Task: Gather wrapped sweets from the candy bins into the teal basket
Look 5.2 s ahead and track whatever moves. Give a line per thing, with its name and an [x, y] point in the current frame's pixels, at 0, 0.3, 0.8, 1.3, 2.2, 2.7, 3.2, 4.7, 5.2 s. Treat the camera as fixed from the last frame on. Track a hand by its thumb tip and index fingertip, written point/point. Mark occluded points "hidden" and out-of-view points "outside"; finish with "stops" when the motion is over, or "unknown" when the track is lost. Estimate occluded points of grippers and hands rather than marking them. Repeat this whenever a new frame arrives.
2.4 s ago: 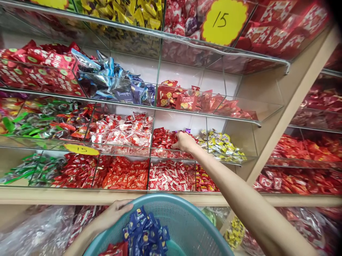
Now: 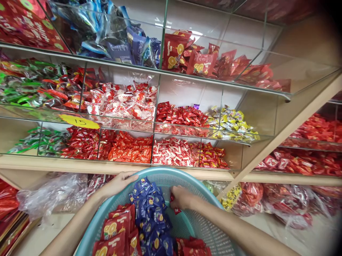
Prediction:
teal plastic basket: [159, 223] [160, 223] [160, 223] [160, 223] [161, 223] [160, 220] [162, 215] [162, 210] [162, 209]
handful of red wrapped sweets: [175, 203] [171, 204] [171, 201] [171, 201] [170, 202] [167, 201] stops
right hand: [174, 207]/[173, 199] [169, 202]/[170, 195] [167, 196]/[170, 192] [169, 198]/[171, 192] [176, 190]/[176, 192] [171, 209]/[172, 211] [184, 130]/[182, 136] [193, 123]/[186, 118] [189, 123]/[183, 117]

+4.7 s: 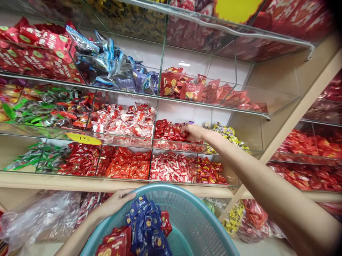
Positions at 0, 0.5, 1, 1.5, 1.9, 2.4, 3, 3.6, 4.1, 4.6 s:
teal plastic basket: [160, 232] [160, 231] [160, 229] [160, 229] [160, 228] [160, 228] [159, 228] [160, 227] [161, 243] [161, 246]
handful of red wrapped sweets: [183, 133] [182, 133] [182, 133] [180, 133] [180, 133] [180, 131] [175, 135] [178, 131] [181, 165] [174, 207]
right hand: [189, 139]/[183, 135] [185, 139]/[180, 134] [182, 141]/[181, 135] [182, 142]/[179, 136] [183, 141]/[180, 138] [177, 137]/[178, 136] [178, 143]/[174, 140] [174, 137]/[176, 136] [179, 176]/[179, 175] [174, 209]/[176, 211]

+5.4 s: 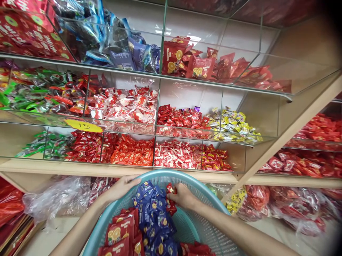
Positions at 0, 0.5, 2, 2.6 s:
handful of red wrapped sweets: [172, 190] [173, 187] [178, 205] [177, 207]
right hand: [169, 195]/[173, 195] [167, 191]/[172, 195] [174, 197]/[180, 201] [182, 209]/[185, 210]

